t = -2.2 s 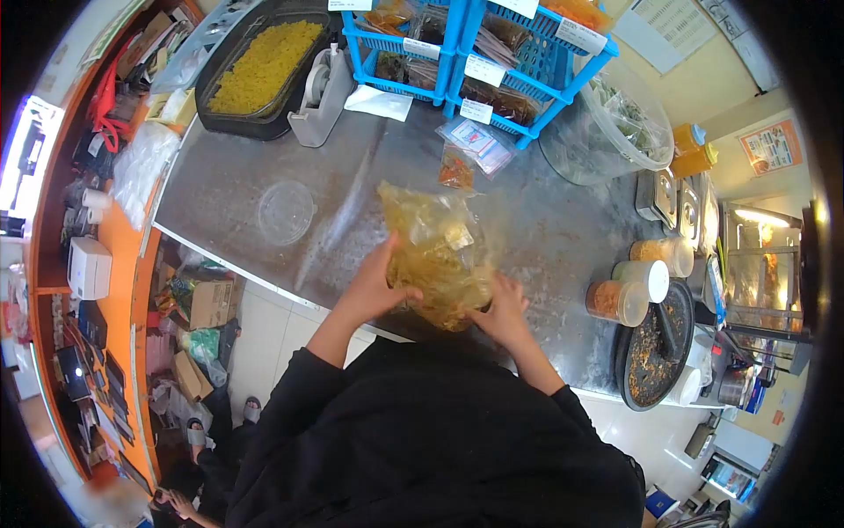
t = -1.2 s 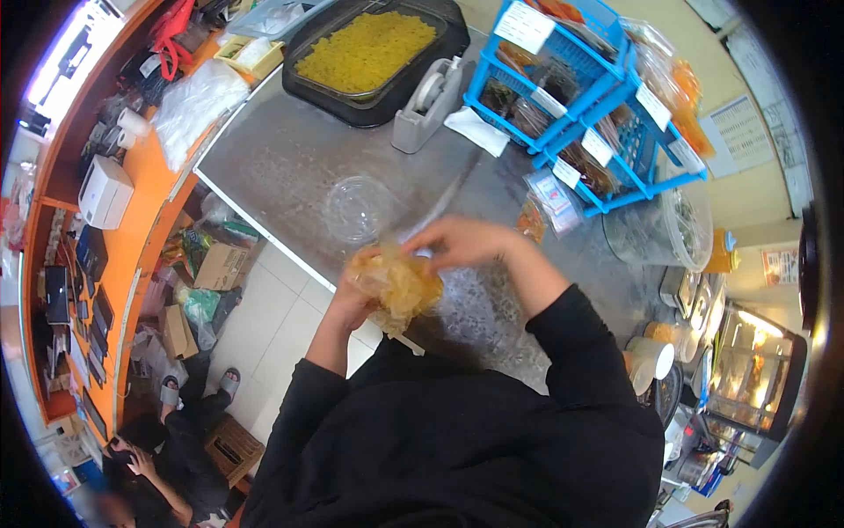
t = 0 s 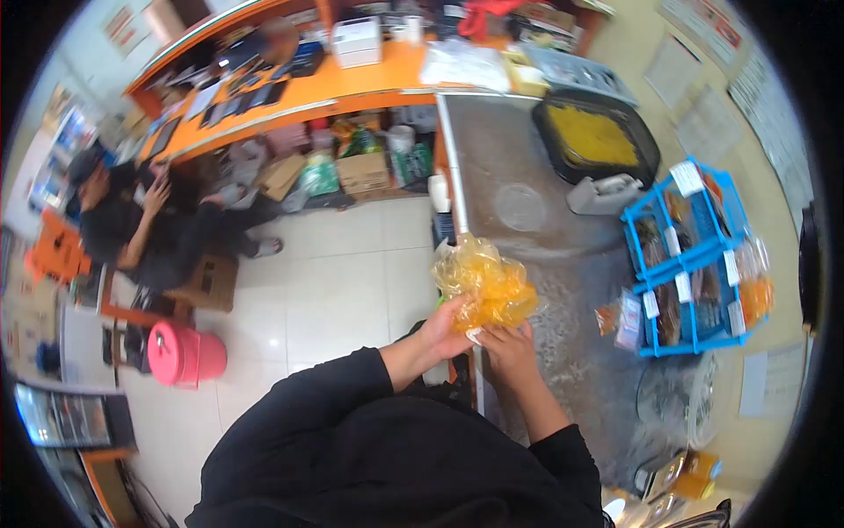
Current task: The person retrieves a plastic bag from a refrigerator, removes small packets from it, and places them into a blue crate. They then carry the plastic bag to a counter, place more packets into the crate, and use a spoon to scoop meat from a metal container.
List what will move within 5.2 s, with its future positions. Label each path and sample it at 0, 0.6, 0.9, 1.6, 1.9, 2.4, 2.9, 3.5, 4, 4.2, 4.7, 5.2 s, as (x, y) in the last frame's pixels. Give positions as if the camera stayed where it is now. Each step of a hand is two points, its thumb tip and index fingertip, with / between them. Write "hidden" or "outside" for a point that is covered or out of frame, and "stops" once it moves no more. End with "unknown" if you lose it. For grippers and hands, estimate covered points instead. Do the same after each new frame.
crumpled yellowish plastic bag: (485, 284) (203, 401) (145, 457) (113, 472) (107, 474) (92, 413) (107, 350) (108, 363) hidden hidden hidden hidden
crumpled white tissue: (473, 335) (335, 334) (230, 403) (136, 462) (125, 443) (113, 421) (125, 343) hidden hidden hidden hidden hidden
left hand: (469, 288)/(493, 290) (241, 386)/(258, 364) (168, 453)/(171, 437) (130, 475)/(131, 465) (128, 479)/(128, 473) (96, 439)/(98, 431) (124, 467)/(133, 472) (162, 492)/(168, 489) outside outside outside unknown
right hand: (490, 342)/(478, 334) (339, 355)/(336, 344) (196, 462)/(189, 455) (139, 471)/(133, 467) (127, 474)/(125, 472) (109, 415)/(110, 413) (125, 356)/(127, 347) (129, 417)/(130, 417) (133, 446)/(135, 446) (129, 458)/(130, 457) unknown

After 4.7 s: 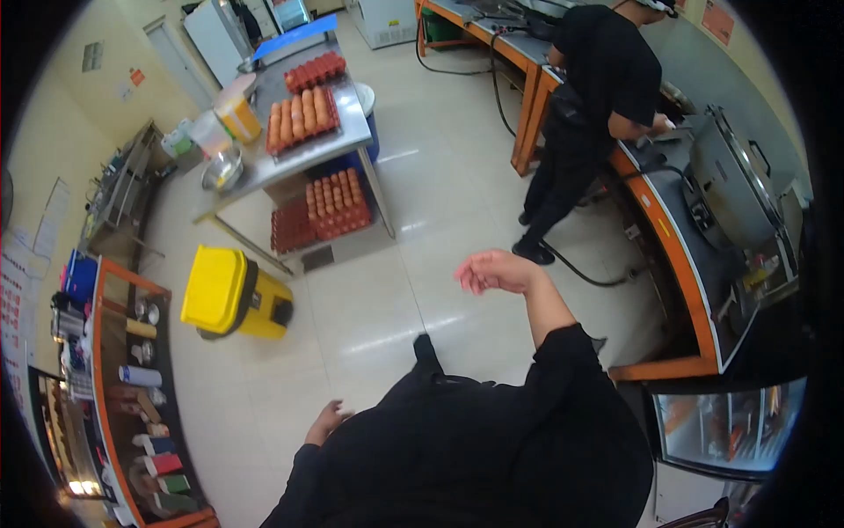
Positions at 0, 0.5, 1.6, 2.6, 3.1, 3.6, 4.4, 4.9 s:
metal container of meat: hidden hidden (539, 12) (555, 32) (528, 34) stops
black long-handled spoon: hidden hidden (581, 69) (581, 69) (581, 69) (536, 54) (528, 48) (531, 43)
left hand: (349, 404)/(345, 397) (359, 64)/(374, 63) outside outside/(503, 2) (514, 32)/(512, 38) stops
right hand: (480, 271)/(464, 280) (528, 145)/(509, 139) (525, 21)/(530, 24) (553, 37)/(553, 38) (528, 38)/(530, 44) (539, 24)/(540, 30) (528, 24)/(528, 27) (529, 22)/(530, 24)

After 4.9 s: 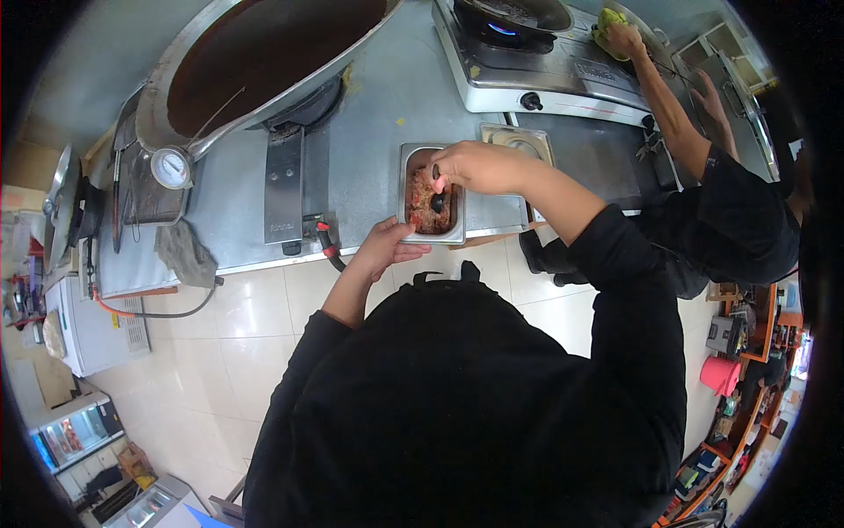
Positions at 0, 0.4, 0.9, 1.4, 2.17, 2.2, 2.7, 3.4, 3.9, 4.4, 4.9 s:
metal container of meat: (431, 194) (431, 194) (431, 194) (442, 185) (453, 172) stops
black long-handled spoon: (437, 190) (437, 165) (440, 176) (440, 174) (463, 192) stops
left hand: (413, 223)/(414, 225) (411, 223)/(413, 225) (411, 223)/(410, 223) (422, 219)/(419, 219) (404, 242)/(412, 270) (399, 252)/(406, 278) (345, 331)/(345, 350) (318, 325)/(316, 346) (409, 334)/(396, 343) (477, 358)/(462, 357) (518, 344)/(506, 339)
right hand: (440, 178)/(443, 181) (439, 168)/(444, 168) (447, 178)/(449, 180) (461, 199)/(452, 194) (545, 115)/(547, 111) (543, 112)/(545, 108) (533, 105)/(537, 106) (569, 181)/(559, 181) (611, 374)/(606, 367) (589, 434)/(584, 429) (587, 431)/(583, 425)

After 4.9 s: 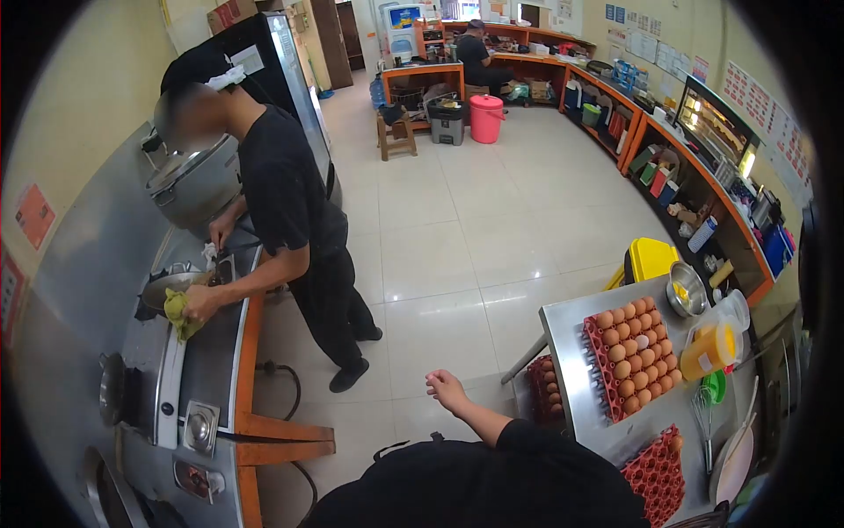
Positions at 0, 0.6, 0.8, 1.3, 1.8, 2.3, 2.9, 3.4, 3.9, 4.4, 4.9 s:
metal container of meat: (198, 479) (198, 479) (198, 479) (198, 479) (198, 479) (198, 479) (193, 477) (191, 460) (188, 446) stops
left hand: (349, 444)/(350, 451) (355, 454)/(355, 456) (356, 466)/(355, 467) (332, 452)/(332, 446) (372, 509)/(367, 507) (365, 512)/(367, 511) (202, 495)/(207, 495) (199, 475)/(198, 477) (197, 474)/(204, 474) (356, 509)/(365, 510) outside
right hand: (429, 377)/(426, 379) (432, 388)/(430, 390) (427, 391)/(426, 392) (420, 395)/(418, 395) (429, 400)/(427, 400) (454, 418)/(459, 416) (440, 418)/(443, 416) (449, 424)/(453, 422) (430, 420)/(431, 419) (453, 408)/(453, 406) (437, 405)/(440, 402)

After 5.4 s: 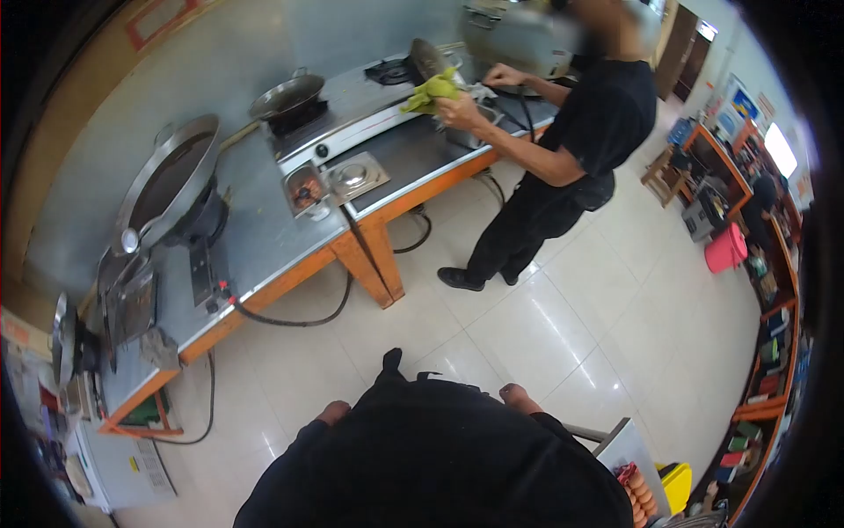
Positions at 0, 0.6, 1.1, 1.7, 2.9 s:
left hand: (355, 415)/(352, 412) (362, 390)/(363, 390) (360, 400)/(361, 399) (360, 402)/(362, 402) (169, 488)/(205, 471)
right hand: (498, 393)/(500, 394) (500, 399)/(500, 399) (502, 399)/(503, 395) (500, 391)/(502, 392) (501, 375)/(502, 374)

